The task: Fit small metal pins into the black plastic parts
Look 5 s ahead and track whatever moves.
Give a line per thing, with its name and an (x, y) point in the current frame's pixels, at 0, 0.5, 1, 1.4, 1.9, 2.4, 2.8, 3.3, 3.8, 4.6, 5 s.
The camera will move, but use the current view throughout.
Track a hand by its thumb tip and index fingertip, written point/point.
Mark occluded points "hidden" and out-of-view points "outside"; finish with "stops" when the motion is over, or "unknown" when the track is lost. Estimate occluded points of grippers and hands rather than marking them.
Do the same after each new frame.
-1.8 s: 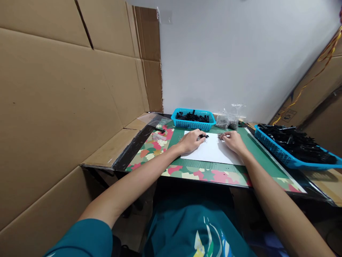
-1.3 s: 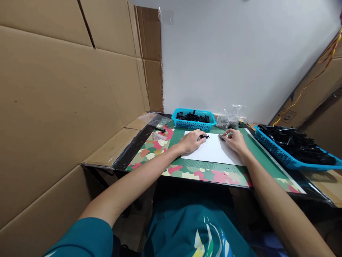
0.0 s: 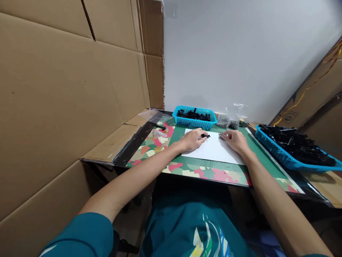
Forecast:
black plastic part: (205, 136) (203, 133) (197, 128) (197, 129) (199, 129) (200, 125) (201, 124) (193, 125) (194, 125) (203, 131) (205, 129)
left hand: (207, 138)/(208, 136) (205, 134)/(206, 131) (199, 129)/(200, 127) (200, 129)/(201, 128) (202, 130)/(205, 129) (207, 127)/(205, 128) (207, 127)/(204, 129) (198, 126)/(199, 127) (199, 128)/(200, 129) (210, 130)/(205, 135) (210, 132)/(204, 135)
right hand: (223, 136)/(223, 136) (223, 136)/(224, 137) (232, 129)/(233, 131) (219, 128)/(223, 128) (215, 126)/(221, 128) (204, 123)/(206, 127) (203, 126)/(206, 128) (201, 138)/(203, 141) (200, 141)/(203, 143) (207, 131)/(207, 133) (205, 130)/(206, 134)

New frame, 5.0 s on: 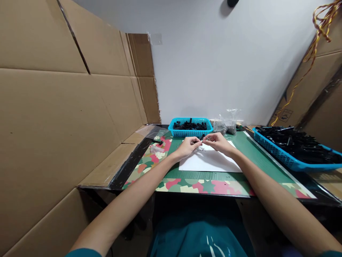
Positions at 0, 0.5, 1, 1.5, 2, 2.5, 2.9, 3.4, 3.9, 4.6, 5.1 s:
black plastic part: (201, 139) (205, 144) (207, 147) (207, 148) (207, 148) (207, 148) (207, 148) (208, 147) (208, 147) stops
left hand: (206, 142)/(201, 146) (206, 148)/(206, 140) (207, 149)/(207, 150) (208, 148)/(203, 155) (208, 148)/(203, 156) (207, 148)/(204, 156) (208, 148)/(204, 156) (208, 147)/(204, 155) (210, 149)/(208, 154) (210, 151)/(208, 155) (209, 151)/(206, 157)
right hand: (202, 141)/(203, 144) (210, 139)/(212, 142) (211, 146)/(211, 148) (210, 145)/(211, 147) (211, 146)/(212, 148) (211, 145)/(214, 148) (211, 146)/(213, 149) (210, 145)/(212, 149) (216, 126)/(209, 138) (211, 130)/(215, 146) (210, 131)/(214, 146)

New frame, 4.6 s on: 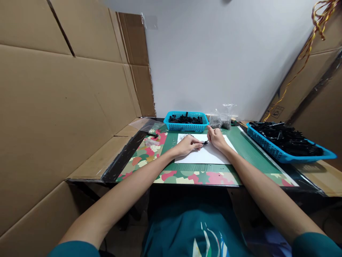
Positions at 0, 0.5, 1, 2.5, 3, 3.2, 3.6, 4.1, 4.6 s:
black plastic part: (205, 143) (204, 144) (203, 140) (221, 122) (286, 129) hidden hidden hidden hidden
left hand: (205, 145)/(203, 149) (204, 145)/(201, 151) (203, 143)/(204, 141) (220, 129)/(223, 120) (290, 132)/(289, 131) (284, 125)/(280, 124) (200, 107)/(200, 105) (195, 121)/(191, 119) (182, 107)/(181, 107)
right hand: (206, 124)/(210, 141) (206, 126)/(209, 141) (212, 121)/(211, 137) (198, 132)/(197, 140) (194, 129)/(197, 140) (197, 128)/(196, 138) (202, 123)/(201, 135) (209, 120)/(206, 136) (223, 117)/(215, 134)

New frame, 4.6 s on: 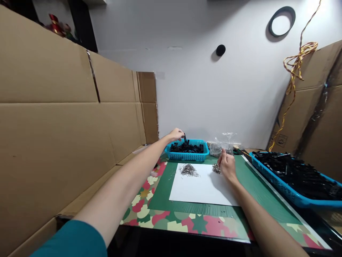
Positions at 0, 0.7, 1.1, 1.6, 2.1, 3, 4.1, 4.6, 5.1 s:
black plastic part: (185, 138) (181, 152) (185, 159) (191, 160) (195, 167) (189, 158) (192, 159) (196, 158) (197, 158)
left hand: (185, 136)/(184, 136) (181, 150)/(183, 148) (186, 155)/(186, 152) (193, 164)/(194, 159) (202, 168)/(203, 170) (192, 160)/(196, 156) (195, 159)/(196, 154) (200, 163)/(197, 154) (201, 162)/(199, 154)
right hand: (224, 147)/(218, 165) (211, 155)/(218, 169) (202, 176)/(204, 177) (204, 175)/(206, 177) (200, 172)/(205, 173) (202, 172)/(205, 176) (223, 173)/(218, 174) (224, 172)/(218, 173) (218, 174)/(218, 175)

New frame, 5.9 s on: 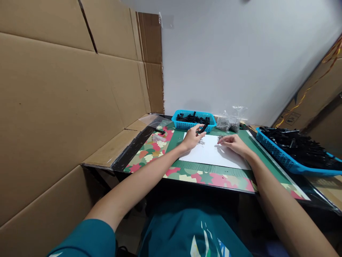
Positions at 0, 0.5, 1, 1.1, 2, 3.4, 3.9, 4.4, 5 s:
black plastic part: (203, 128) (204, 131) (211, 133) (210, 132) (210, 131) (208, 138) (212, 142) stops
left hand: (206, 133)/(205, 126) (209, 133)/(209, 128) (218, 139)/(218, 138) (218, 136)/(217, 137) (216, 134)/(214, 136) (211, 139)/(211, 136) (212, 145)/(213, 146) stops
right hand: (220, 144)/(218, 146) (216, 149)/(218, 152) (215, 133)/(217, 135) (215, 133)/(217, 135) (214, 133)/(215, 134) (217, 135)/(218, 137) (218, 142)/(218, 142) (216, 142)/(217, 144) (214, 138)/(217, 144)

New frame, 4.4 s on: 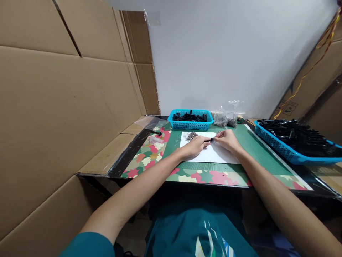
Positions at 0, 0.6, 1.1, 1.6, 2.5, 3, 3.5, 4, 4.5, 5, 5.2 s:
black plastic part: (209, 141) (208, 140) (209, 140) (207, 140) (207, 138) (205, 137) (203, 136) (202, 135) (200, 134) stops
left hand: (211, 143)/(214, 143) (211, 141)/(212, 144) (210, 144)/(214, 140) (209, 143)/(214, 139) (210, 140)/(213, 138) (208, 139)/(212, 135) (207, 138)/(210, 136) (205, 138)/(208, 135) (203, 138)/(207, 137) (201, 138)/(205, 138) (201, 139)/(205, 139)
right hand: (214, 139)/(215, 141) (211, 136)/(215, 141) (212, 137)/(213, 140) (214, 138)/(211, 138) (216, 137)/(214, 138) (214, 138)/(212, 137) (212, 140)/(213, 142) (212, 139)/(212, 141) (208, 136)/(208, 138) (212, 134)/(211, 136) (213, 134)/(211, 136)

